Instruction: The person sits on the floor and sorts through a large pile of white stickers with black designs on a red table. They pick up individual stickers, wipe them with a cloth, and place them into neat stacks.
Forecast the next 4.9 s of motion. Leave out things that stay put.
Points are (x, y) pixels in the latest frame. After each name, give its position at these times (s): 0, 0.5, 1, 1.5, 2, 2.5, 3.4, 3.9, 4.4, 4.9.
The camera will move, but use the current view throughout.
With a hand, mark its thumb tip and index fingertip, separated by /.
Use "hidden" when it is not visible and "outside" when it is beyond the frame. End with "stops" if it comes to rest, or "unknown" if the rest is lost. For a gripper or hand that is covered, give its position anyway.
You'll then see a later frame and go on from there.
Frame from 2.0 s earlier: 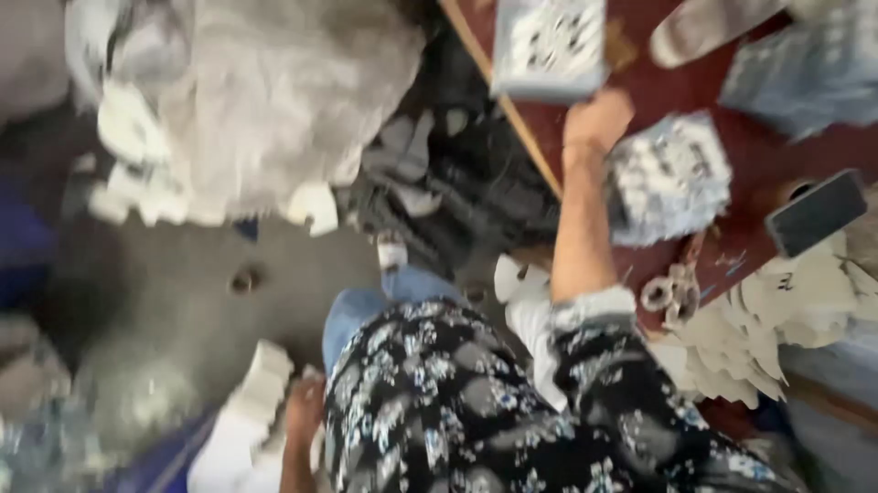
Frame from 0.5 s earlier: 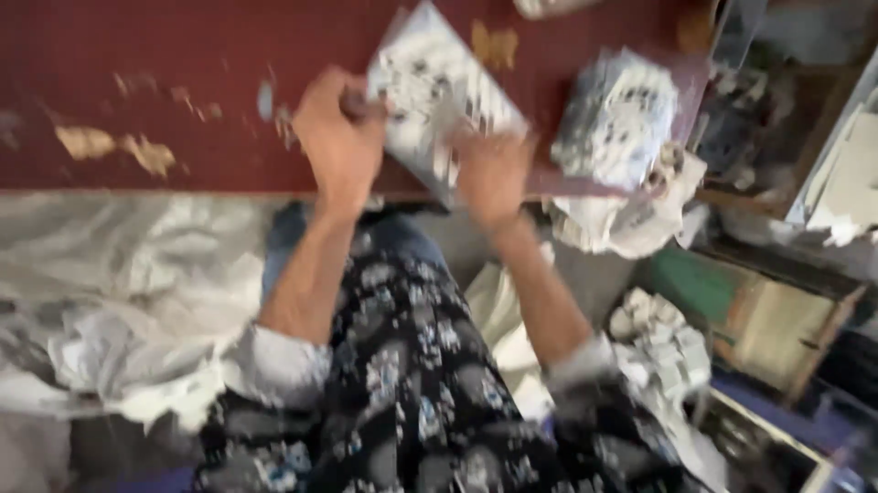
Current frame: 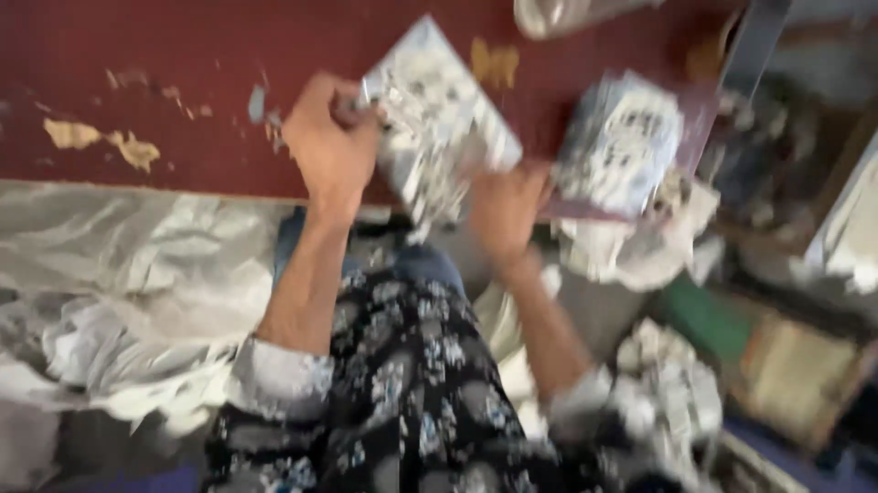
small grey wiping cloth: (469, 153) (499, 193) (509, 221) (455, 177) (489, 130) (427, 223) (501, 125) (485, 145) (517, 201) (504, 118)
clear sticker sheet with black-and-white design: (439, 116) (454, 159) (421, 151) (277, 135) (277, 135) (277, 135) (277, 135) (277, 135) hidden hidden
clear sticker sheet with black-and-white design: hidden hidden (455, 153) (455, 153) (455, 153) (456, 147) (235, 120) (235, 120) (235, 120) hidden
clear sticker sheet with black-and-white design: hidden hidden hidden hidden hidden hidden (437, 141) (443, 133) (329, 85) (207, 61)
left hand: (378, 115)/(359, 106) (377, 128)/(368, 100) (342, 126)/(333, 114) (403, 132)/(367, 94) (404, 138)/(377, 106) (402, 140)/(375, 110) (409, 132)/(381, 91) (410, 126)/(382, 89) (275, 88)/(214, 42) (410, 129)/(392, 86)
right hand: (474, 213)/(461, 202) (516, 224)/(496, 216) (542, 233)/(525, 221) (447, 223)/(453, 172) (442, 198)/(460, 129) (450, 243)/(434, 213) (451, 206)/(484, 145) (451, 236)/(458, 178) (546, 210)/(537, 198) (455, 178)/(499, 118)

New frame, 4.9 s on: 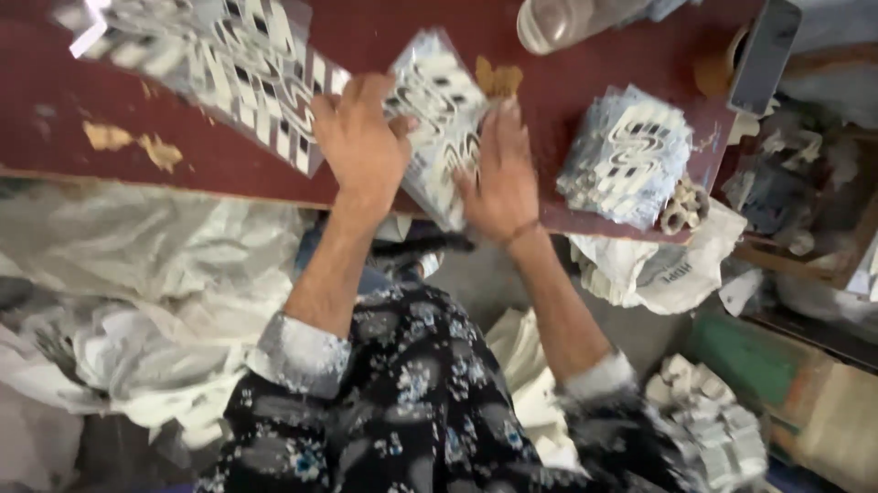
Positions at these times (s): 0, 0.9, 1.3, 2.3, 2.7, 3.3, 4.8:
small grey wiping cloth: (502, 110) (429, 228) (524, 165) hidden hidden hidden (453, 238)
clear plastic bottle with white cap: (576, 14) (576, 14) (576, 14) (576, 14) (613, 22) (679, 37) (667, 56)
clear sticker sheet with black-and-white design: (442, 123) (451, 121) (379, 89) (213, 47) stops
left hand: (409, 121)/(391, 78) (389, 106)/(386, 74) (306, 103)/(303, 92) (278, 220)/(236, 197) (318, 231)/(274, 208) (386, 145)/(348, 106) (386, 131)/(392, 115)
right hand: (455, 170)/(497, 109) (466, 260)/(438, 232) (548, 182)/(537, 149) unknown

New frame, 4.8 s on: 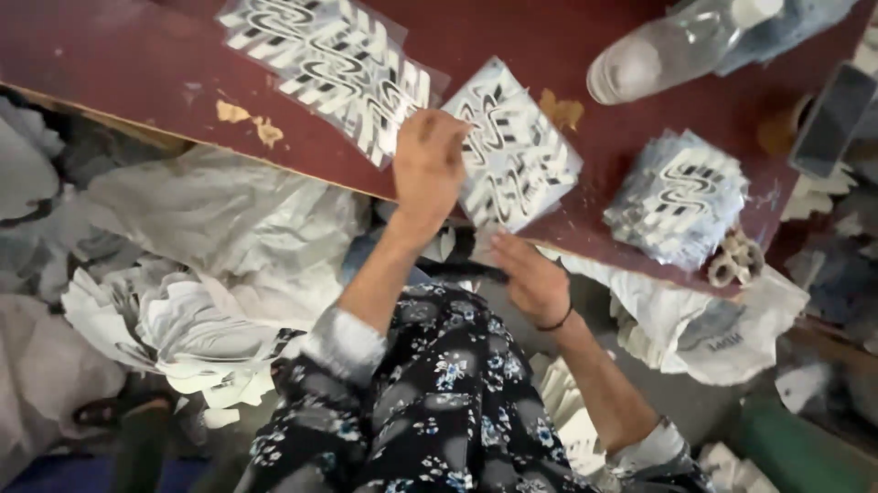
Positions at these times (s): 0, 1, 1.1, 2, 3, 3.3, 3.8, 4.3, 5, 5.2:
small grey wiping cloth: (487, 246) (517, 160) (488, 181) (560, 249) (500, 179) (538, 169) (525, 238) (501, 176) (473, 203) (476, 232)
clear sticker sheet with black-and-white design: (505, 148) (325, 48) (325, 48) hidden hidden hidden hidden hidden hidden hidden
clear sticker sheet with black-and-white design: hidden (505, 148) (511, 150) (552, 158) (492, 149) (498, 163) (437, 98) (331, 95) stops
left hand: (444, 139)/(451, 125) (470, 138)/(455, 116) (474, 125)/(458, 104) (595, 101)/(619, 64) (461, 98)/(454, 95) (453, 112)/(451, 112) (399, 68)/(399, 57) (466, 132)/(455, 106) (463, 124)/(451, 107) (439, 115)/(442, 110)
right hand: (515, 270)/(497, 251) (487, 212)/(515, 157) (470, 245)/(478, 198) (577, 277)/(579, 262) (494, 236)/(501, 178) (492, 237)/(507, 175) (551, 257)/(532, 235) (467, 241)/(495, 177) (475, 244)/(467, 206) (503, 250)/(491, 234)

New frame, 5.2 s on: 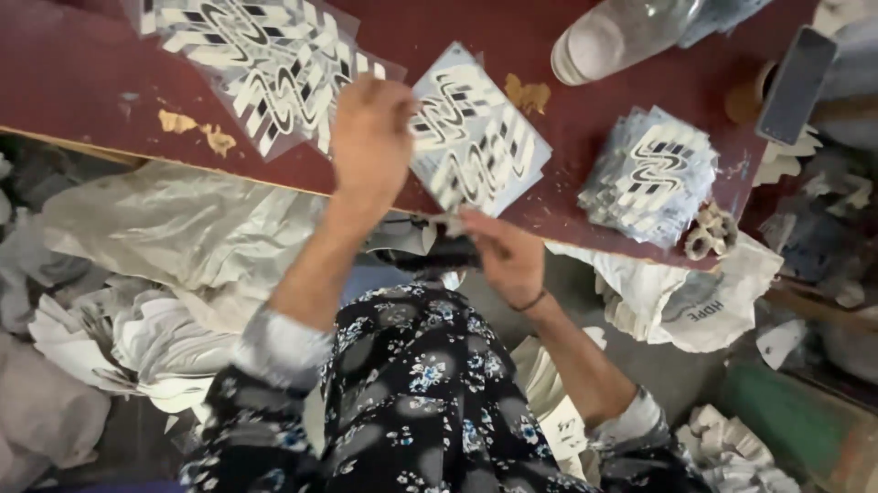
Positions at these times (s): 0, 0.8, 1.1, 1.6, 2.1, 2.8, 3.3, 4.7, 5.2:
small grey wiping cloth: (450, 222) (487, 142) (505, 132) (487, 218) (559, 195) (487, 112) (471, 173) (510, 148) (449, 164)
clear sticker sheet with black-and-white design: (469, 137) (297, 62) (297, 62) hidden hidden hidden hidden hidden hidden
clear sticker sheet with black-and-white design: hidden (472, 131) (472, 131) (427, 108) (255, 18) hidden hidden hidden hidden
clear sticker sheet with black-and-white design: hidden hidden hidden hidden (455, 118) (468, 126) (465, 132) (288, 44) (288, 44)
left hand: (398, 103)/(400, 98) (430, 118)/(415, 88) (430, 116)/(411, 86) (368, 81)/(373, 72) (389, 32)/(399, 45) (442, 106)/(417, 56) (430, 90)/(428, 74) (436, 139)/(408, 68) (435, 132)/(424, 62)
right hand: (479, 238)/(465, 223) (443, 240)/(463, 162) (438, 214)/(459, 147) (516, 240)/(499, 218) (572, 211)/(572, 193) (467, 174)/(481, 120) (441, 234)/(453, 163) (480, 196)/(499, 147) (428, 223)/(465, 150)

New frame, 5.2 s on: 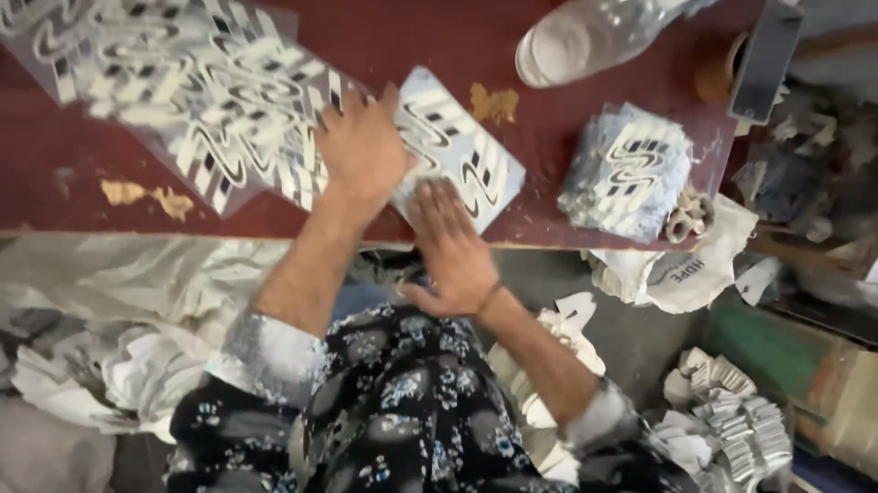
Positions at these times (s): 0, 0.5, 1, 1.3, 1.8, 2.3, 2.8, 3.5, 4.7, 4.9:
small grey wiping cloth: (429, 192) (449, 236) (515, 290) (549, 290) (539, 276) (520, 253) (512, 246) (495, 145) (490, 197) (482, 178)
clear sticker sheet with black-and-white design: (450, 151) (450, 151) (457, 173) (303, 128) (254, 100) hidden hidden hidden hidden hidden
clear sticker sheet with black-and-white design: hidden hidden hidden (437, 176) (437, 176) (437, 176) (437, 176) (436, 158) (256, 75) (256, 75)
left hand: (410, 155)/(387, 83) (397, 142)/(388, 102) (414, 166)/(419, 136) (206, 120)/(171, 93) outside (316, 126)/(313, 84) (305, 174)/(309, 127) (413, 134)/(397, 96) (338, 125)/(281, 79) (410, 162)/(373, 114)
right hand: (416, 255)/(443, 175) (460, 271)/(441, 238) (531, 310)/(520, 293) (570, 310)/(564, 291) (542, 298)/(544, 273) (524, 275)/(538, 251) (516, 267)/(533, 243) (425, 237)/(472, 158) (513, 210)/(531, 177) (429, 251)/(460, 189)

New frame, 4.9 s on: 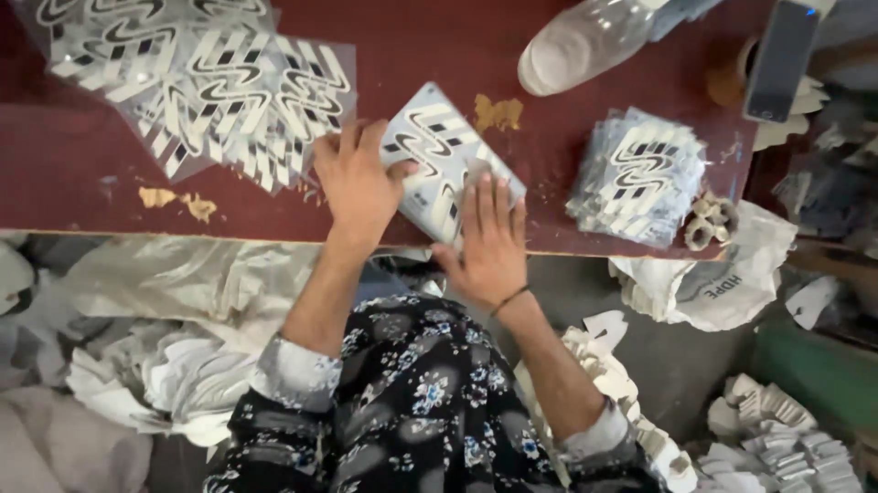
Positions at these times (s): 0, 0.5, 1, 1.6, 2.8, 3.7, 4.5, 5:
small grey wiping cloth: (483, 182) (481, 137) (425, 235) (460, 192) (520, 237) hidden (465, 245) (493, 242)
clear sticker sheet with black-and-white design: (446, 162) (446, 162) (446, 162) (449, 158) (298, 87) (178, 44) (178, 44) hidden
clear sticker sheet with black-and-white design: hidden hidden hidden hidden (440, 170) (440, 170) (446, 172) (271, 82)
left hand: (415, 169)/(379, 123) (402, 163)/(376, 118) (408, 163)/(376, 122) (410, 164)/(385, 130) (247, 110)/(189, 74) (409, 173)/(382, 125) (377, 156)/(383, 141) (308, 130)/(267, 100)
right hand: (432, 253)/(462, 193) (422, 238)/(465, 175) (446, 266)/(431, 249) (444, 240)/(452, 199) (532, 246)/(536, 224) (418, 283)/(434, 199) (489, 273)/(468, 251) (524, 217)/(523, 204)

